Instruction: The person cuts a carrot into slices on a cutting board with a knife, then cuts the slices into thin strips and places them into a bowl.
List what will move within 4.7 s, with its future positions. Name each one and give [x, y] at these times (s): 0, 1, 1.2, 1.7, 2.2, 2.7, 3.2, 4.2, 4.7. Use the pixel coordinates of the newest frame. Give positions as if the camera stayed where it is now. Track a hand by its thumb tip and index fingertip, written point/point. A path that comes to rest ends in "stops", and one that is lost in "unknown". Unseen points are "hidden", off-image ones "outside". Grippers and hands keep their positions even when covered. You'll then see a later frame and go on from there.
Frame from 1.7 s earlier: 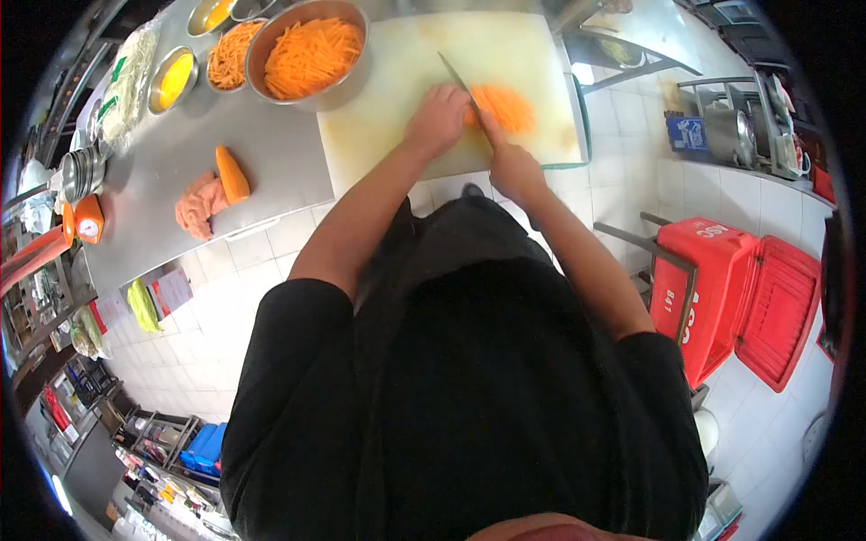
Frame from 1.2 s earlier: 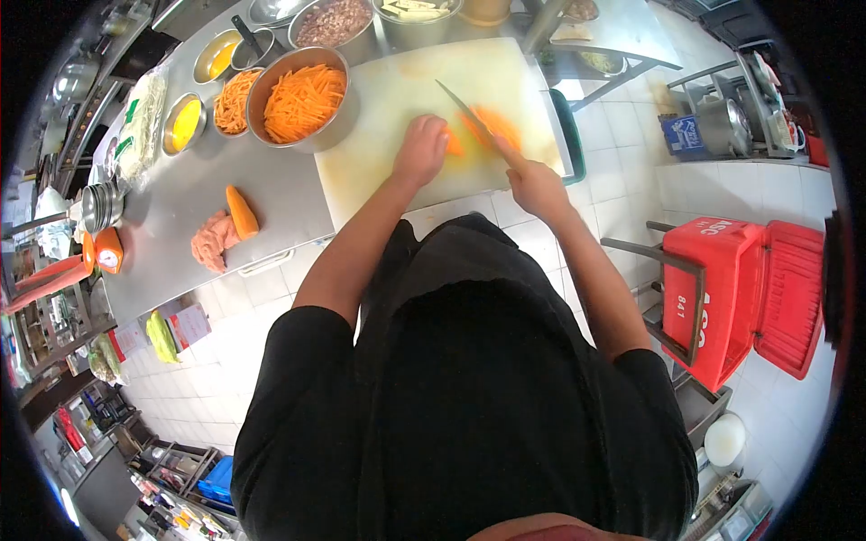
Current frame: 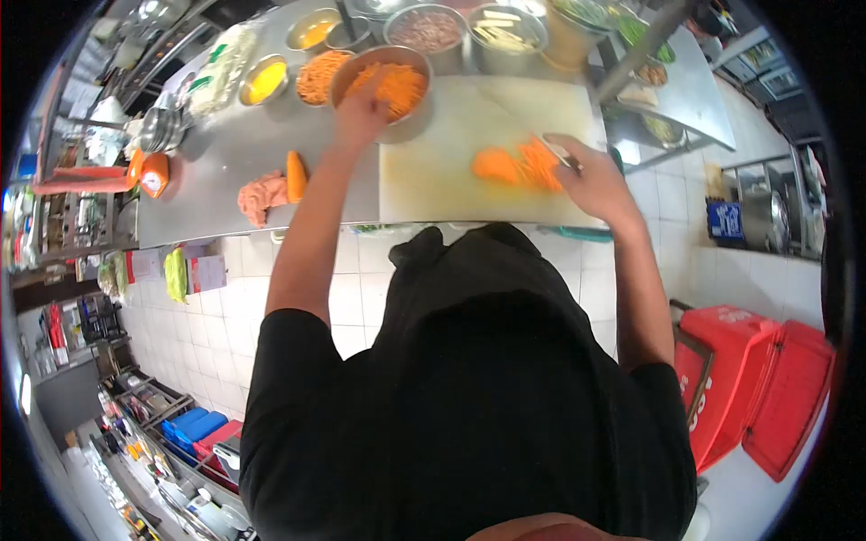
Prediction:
chef's knife with black handle: [558, 153] [581, 233] [596, 239] [560, 212] [559, 198] [489, 125] [455, 102] [568, 210] [549, 200]
large bunch of carrot strips: [540, 165] [540, 165] [540, 165] [546, 171] [555, 156] [448, 52] [385, 90] hidden hidden
left hand: [382, 103]/[385, 74] [517, 146]/[535, 121] [528, 158]/[559, 143] [538, 162]/[567, 157] [542, 155]/[562, 141] [437, 71]/[439, 37] [367, 99]/[356, 69] [520, 145]/[525, 134] [532, 151]/[544, 145]
right hand: [559, 170]/[552, 141] [594, 270]/[588, 245] [599, 272]/[600, 247] [559, 243]/[562, 221] [560, 223]/[559, 201] [496, 138]/[482, 106] [465, 120]/[453, 94] [574, 232]/[573, 213] [555, 222]/[553, 203]

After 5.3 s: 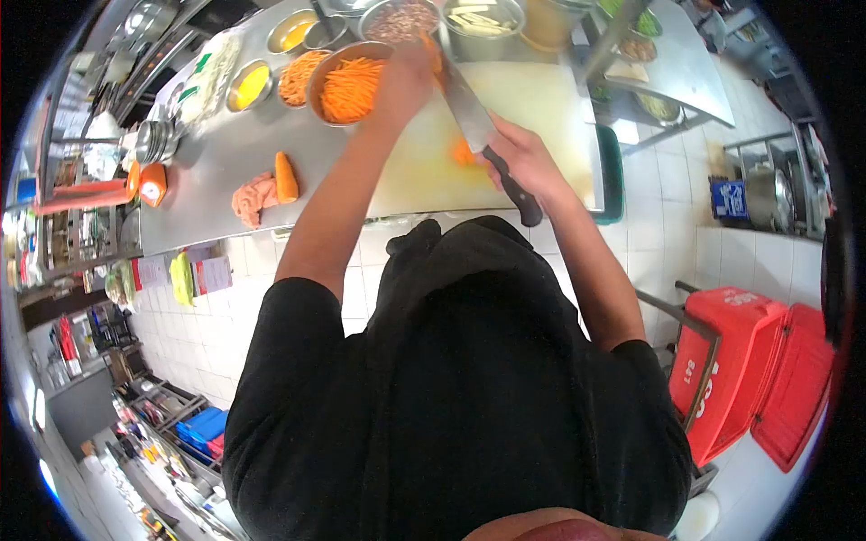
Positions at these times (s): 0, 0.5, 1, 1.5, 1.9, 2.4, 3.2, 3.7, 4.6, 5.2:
chef's knife with black handle: [479, 133] [405, 111] [429, 147] [535, 164] [550, 193] [550, 203] [553, 203] [552, 199] stops
left hand: [425, 64]/[438, 52] [349, 115]/[358, 85] [344, 107]/[356, 74] [334, 108]/[334, 88] [455, 162]/[455, 139] [455, 159]/[460, 139] [446, 154]/[448, 150] [452, 154]/[449, 147] [464, 161]/[460, 142] [457, 161]/[458, 141]
right hand: [489, 135]/[477, 113] [413, 109]/[406, 100] [443, 139]/[428, 136] [552, 168]/[536, 149] [557, 213]/[552, 189] [554, 226]/[552, 199] [555, 224]/[553, 198] [554, 223]/[552, 199] [551, 223]/[553, 199] [547, 223]/[547, 202]

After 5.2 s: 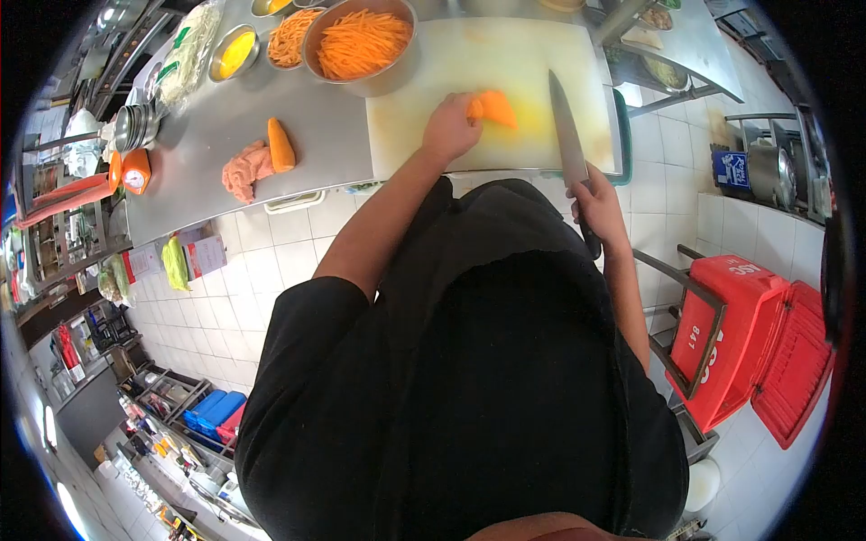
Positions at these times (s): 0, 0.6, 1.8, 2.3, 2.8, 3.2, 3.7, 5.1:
chef's knife with black handle: [572, 160] [483, 165] [469, 155] [466, 156] [464, 153] [463, 153] [459, 154] [446, 144]
small stack of carrot pieces: [475, 108] [434, 131] [430, 129] [429, 129] [431, 129] [433, 129] stops
left hand: [475, 118]/[474, 98] [427, 142]/[430, 121] [411, 127]/[419, 121] [421, 137]/[417, 129] [420, 133]/[421, 126] [422, 128]/[426, 126] stops
right hand: [574, 185]/[572, 164] [504, 209]/[503, 182] [490, 201]/[487, 171] [486, 198]/[484, 172] [487, 196]/[480, 154] [487, 196]/[474, 153] [488, 201]/[472, 156] [475, 185]/[459, 142]

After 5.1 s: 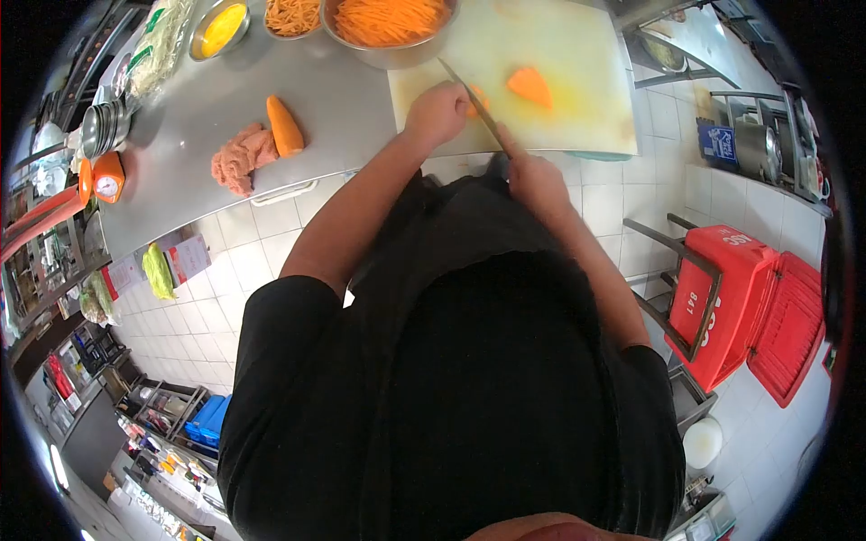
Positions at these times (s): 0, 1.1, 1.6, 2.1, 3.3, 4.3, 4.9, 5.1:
chef's knife with black handle: [490, 123] [493, 132] [486, 127] [485, 125] [483, 130] [524, 46] [550, 109] [549, 177]
left hand: [464, 101]/[463, 99] [458, 106]/[460, 102] [456, 104]/[456, 102] [455, 107]/[456, 106] [455, 107]/[456, 106] [429, 77]/[433, 33] [371, 28]/outside [401, 46]/[405, 12]
right hand: [521, 167]/[505, 122] [522, 177]/[508, 127] [514, 170]/[500, 125] [515, 174]/[499, 128] [513, 171]/[501, 127] [564, 95]/[558, 63] [584, 161]/[574, 116] [562, 206]/[560, 170]

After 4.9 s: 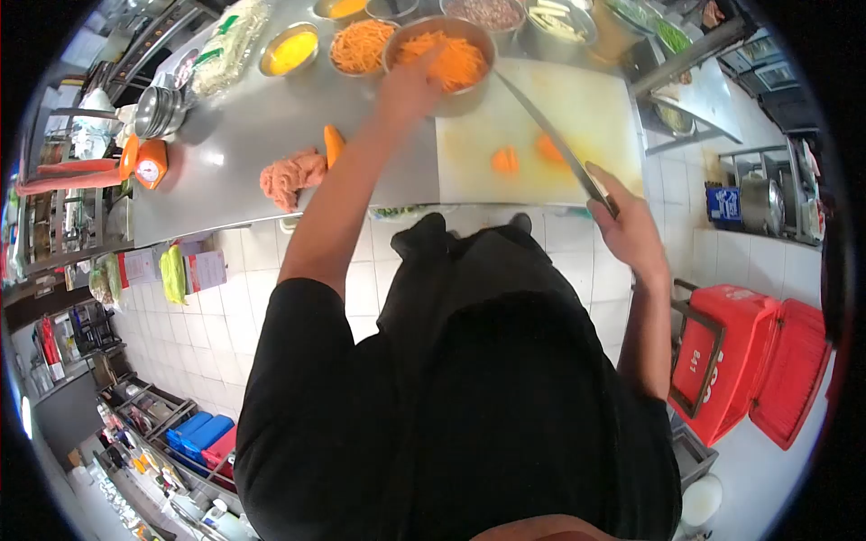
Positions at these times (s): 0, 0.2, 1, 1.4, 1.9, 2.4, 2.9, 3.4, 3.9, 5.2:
chef's knife with black handle: [571, 160] [567, 223] [517, 197] [545, 173] [507, 112] [513, 112] [541, 101] [624, 153] [613, 194] [607, 191]
large steel bowl of carrot strips: [441, 62] [441, 62] [441, 62] [441, 62] [441, 62] [441, 62] [437, 62] [410, 88] [402, 96] [375, 104]
small stack of carrot pieces: [505, 161] [505, 161] [500, 153] [518, 107] [456, 60] hidden hidden hidden hidden hidden
left hand: [432, 79]/[440, 47] [456, 98]/[463, 70] [495, 157]/[506, 140] [510, 113]/[517, 90] [446, 85]/[456, 53] [434, 81]/[450, 48] [441, 102]/[442, 92] [423, 127]/[424, 124] [417, 129]/[418, 124] [537, 143]/[541, 120]
right hand: [596, 203]/[589, 166] [577, 248]/[576, 217] [528, 219]/[529, 189] [553, 199]/[551, 162] [519, 129]/[513, 96] [524, 125]/[520, 93] [547, 114]/[543, 80] [629, 178]/[633, 145] [620, 224]/[622, 193] [617, 222]/[621, 190]

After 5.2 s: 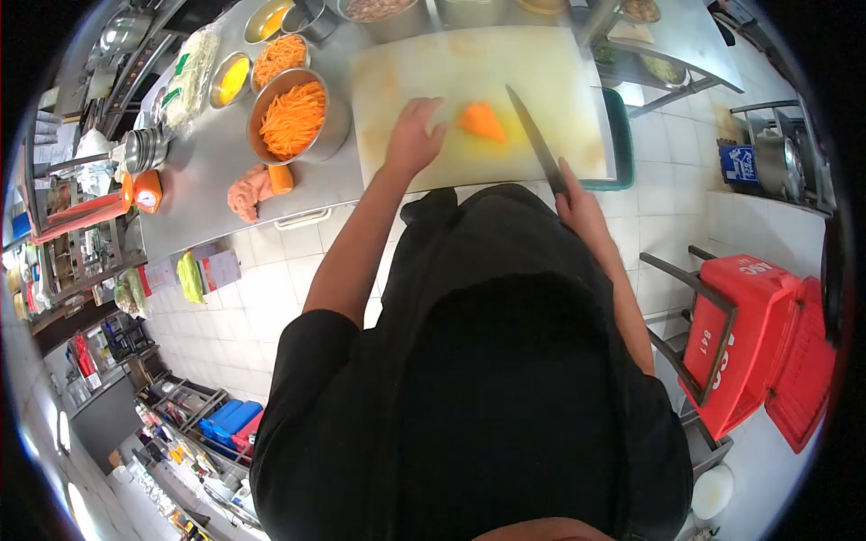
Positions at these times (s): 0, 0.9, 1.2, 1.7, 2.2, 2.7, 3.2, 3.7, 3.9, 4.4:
chef's knife with black handle: [545, 161] [548, 162] [533, 162] [483, 168] [480, 166] [476, 161] [471, 160] stops
small stack of carrot slices: hidden [470, 130] [437, 145] stops
left hand: [443, 125]/[441, 99] [465, 136]/[455, 127] [435, 154]/[426, 145] [424, 148]/[417, 134] [426, 154]/[420, 145] [424, 147]/[424, 141] stops
right hand: [561, 196]/[564, 158] [562, 199]/[566, 163] [556, 206]/[552, 174] [518, 202]/[503, 167] [517, 206]/[497, 170] [516, 202]/[491, 160] [513, 193]/[478, 157] stops

